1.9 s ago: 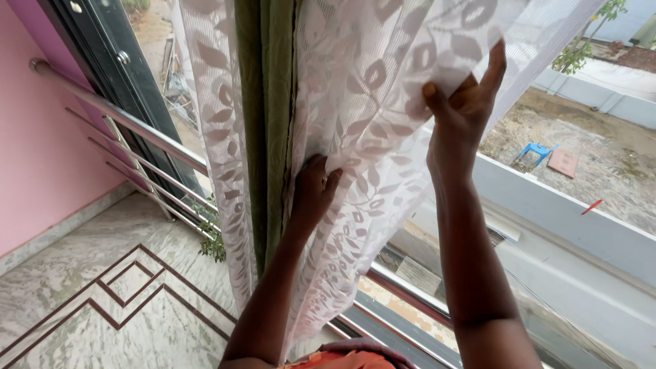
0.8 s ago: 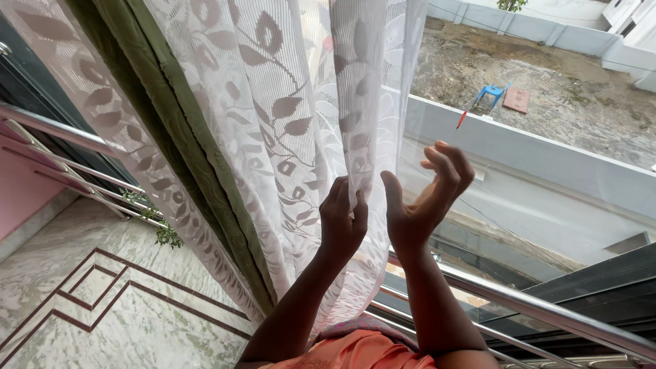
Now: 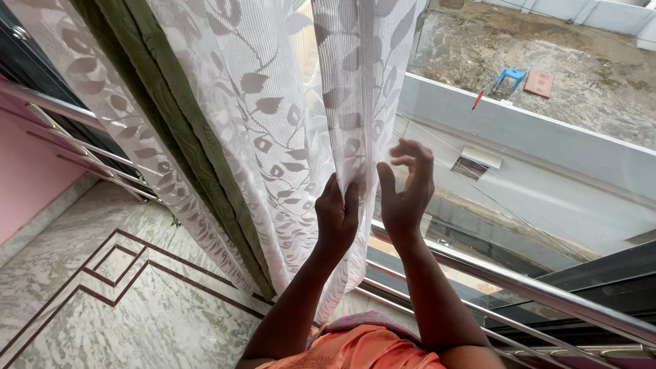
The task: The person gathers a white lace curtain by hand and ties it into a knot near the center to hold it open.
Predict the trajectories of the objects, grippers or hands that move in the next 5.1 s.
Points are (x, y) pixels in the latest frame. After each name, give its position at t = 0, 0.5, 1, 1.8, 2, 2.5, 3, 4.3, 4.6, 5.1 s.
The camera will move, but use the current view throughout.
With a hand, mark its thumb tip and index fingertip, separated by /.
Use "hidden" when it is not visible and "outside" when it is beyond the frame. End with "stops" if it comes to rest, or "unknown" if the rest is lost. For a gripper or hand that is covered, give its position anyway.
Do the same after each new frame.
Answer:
white lace curtain with leaf pattern: (308, 128) (312, 131) (330, 134) (318, 138) (309, 142) (280, 140) (310, 142) (353, 147) (339, 146) (346, 146)
left hand: (355, 184)/(356, 177) (344, 187)/(348, 182) (357, 195)/(353, 184) (297, 170)/(265, 160) (282, 162)/(254, 152) (308, 180)/(301, 176) (335, 192)/(332, 183) (351, 197)/(347, 192) (353, 211)/(354, 198) (344, 205)/(336, 185)
right hand: (375, 163)/(400, 139) (389, 160)/(397, 150) (427, 190)/(426, 188) (379, 181)/(385, 179) (371, 179)/(383, 174) (324, 175)/(318, 169) (348, 174)/(351, 174) (392, 193)/(397, 191) (365, 197)/(371, 194) (372, 198)/(380, 199)

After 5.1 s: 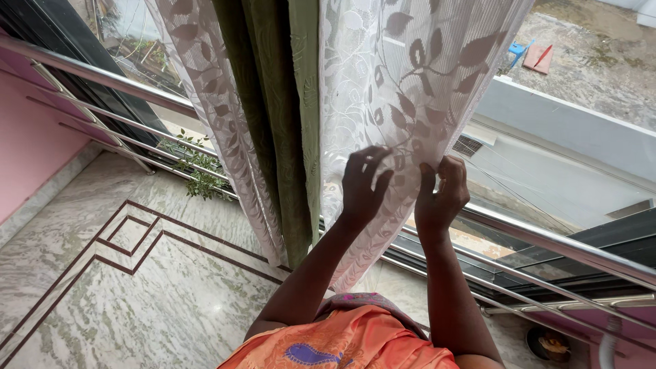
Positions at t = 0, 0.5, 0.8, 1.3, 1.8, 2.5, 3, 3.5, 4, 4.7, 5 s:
white lace curtain with leaf pattern: (400, 108) (423, 110) (426, 115) (412, 109) (409, 109) (422, 109) (415, 112) (403, 111) (402, 114) (417, 115) (414, 115)
left hand: (393, 169)/(388, 149) (411, 150)/(386, 116) (405, 150)/(395, 145) (398, 177)/(393, 169) (406, 194)/(402, 174) (391, 180)/(372, 154) (392, 184)/(385, 174) (390, 186)/(384, 177) (384, 186)/(386, 178) (399, 196)/(397, 182) (398, 201)/(397, 186)
right hand: (425, 161)/(434, 162) (446, 168)/(452, 167) (446, 166)/(455, 168) (424, 165)/(431, 163) (425, 168)/(431, 164) (423, 167)/(433, 160) (397, 178)/(410, 169) (396, 183)/(404, 174) (387, 180)/(401, 171) (422, 181)/(443, 172) (431, 167)/(449, 158)

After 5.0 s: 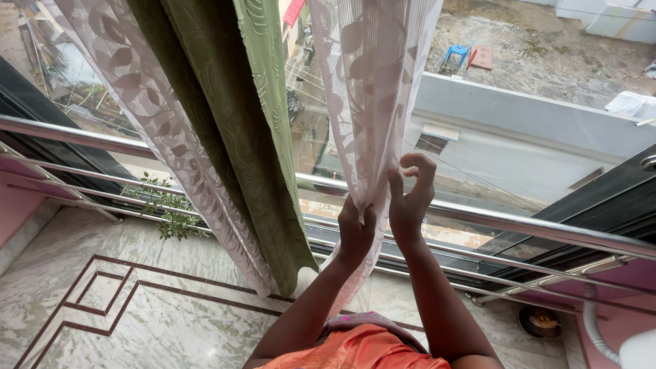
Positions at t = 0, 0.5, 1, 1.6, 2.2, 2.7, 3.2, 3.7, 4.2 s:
white lace curtain with leaf pattern: (369, 123) (373, 123) (403, 131) (532, 127) outside outside outside (649, 133) (646, 130)
left hand: (369, 206)/(366, 191) (358, 204)/(354, 192) (382, 199)/(368, 180) (491, 182)/(503, 163) outside outside outside (551, 162)/(541, 158) (582, 178)/(570, 156)
right hand: (392, 168)/(406, 158) (408, 161)/(407, 161) (439, 172)/(436, 172) (594, 148)/(578, 151) outside outside outside outside outside

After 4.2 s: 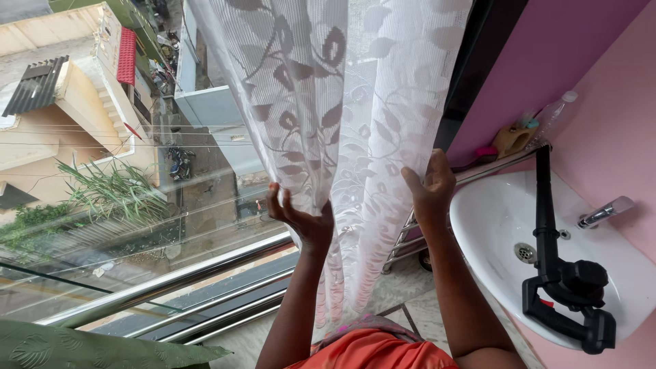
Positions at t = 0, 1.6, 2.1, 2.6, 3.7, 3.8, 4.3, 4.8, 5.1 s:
white lace curtain with leaf pattern: (343, 133) (279, 90) (296, 100) (284, 108) (307, 106) (317, 107) (344, 108) (328, 100) (346, 109)
left hand: (327, 192)/(294, 188) (361, 148)/(349, 123) (427, 113)/(446, 64) (411, 130)/(412, 99) (408, 147)/(407, 141) (400, 147)/(400, 141) (376, 159)/(380, 149) (341, 138)/(347, 116) (294, 137)/(303, 107)

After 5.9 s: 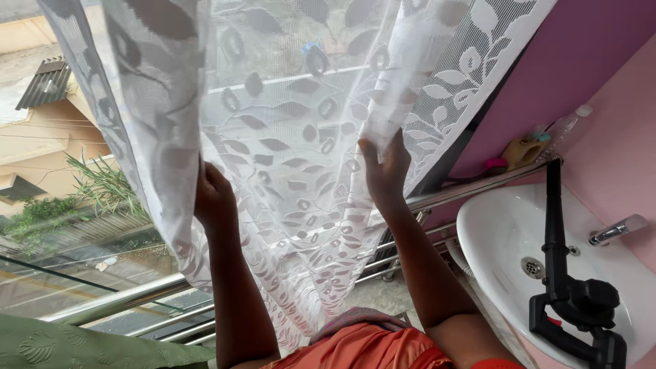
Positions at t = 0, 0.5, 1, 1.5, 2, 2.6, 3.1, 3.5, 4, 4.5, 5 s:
white lace curtain with leaf pattern: (297, 138) (320, 141) (335, 130) (344, 135) (369, 125) (396, 122) (395, 119) (379, 123) (342, 123) (255, 136) (180, 175)
left hand: (207, 165)/(214, 170) (241, 158)/(239, 154) (275, 163)/(259, 153) (284, 159)/(271, 145) (330, 168)/(321, 151) (372, 177)/(365, 160) (336, 173)/(325, 167) (292, 139)/(245, 137) (199, 141)/(186, 108) (30, 176)/outside outside
right hand: (372, 142)/(383, 120) (437, 143)/(484, 124) (475, 141)/(477, 131) (508, 138)/(541, 130) (445, 130)/(463, 110) (371, 168)/(377, 153) (411, 148)/(417, 148) (413, 154)/(420, 143) (347, 148)/(353, 135) (234, 137)/(220, 117) (134, 163)/(84, 138)

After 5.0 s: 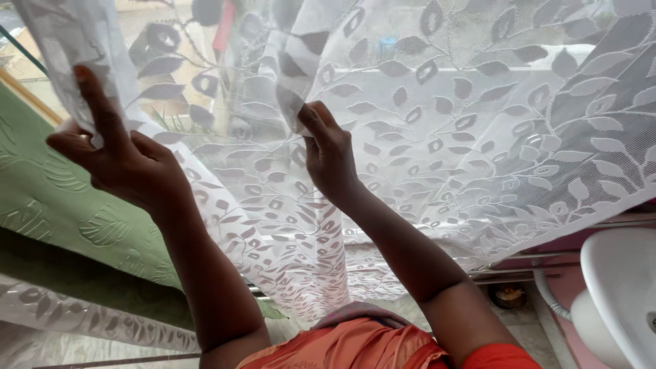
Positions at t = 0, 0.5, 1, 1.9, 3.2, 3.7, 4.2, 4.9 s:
white lace curtain with leaf pattern: (348, 144) (336, 160) (364, 157) (412, 160) (390, 162) (403, 166) (387, 163) (370, 170)
left hand: (104, 137)/(84, 80) (162, 162)/(139, 116) (191, 157)/(156, 132) (302, 195)/(288, 175) (233, 189)/(235, 190) (291, 183)/(263, 184) (226, 185)/(225, 192) (222, 181)/(224, 184)
right hand: (302, 127)/(292, 98) (330, 146)/(342, 124) (394, 169)/(410, 143) (401, 168)/(421, 147) (470, 161)/(497, 150) (385, 185)/(420, 155) (410, 171)/(419, 160) (226, 186)/(271, 111)

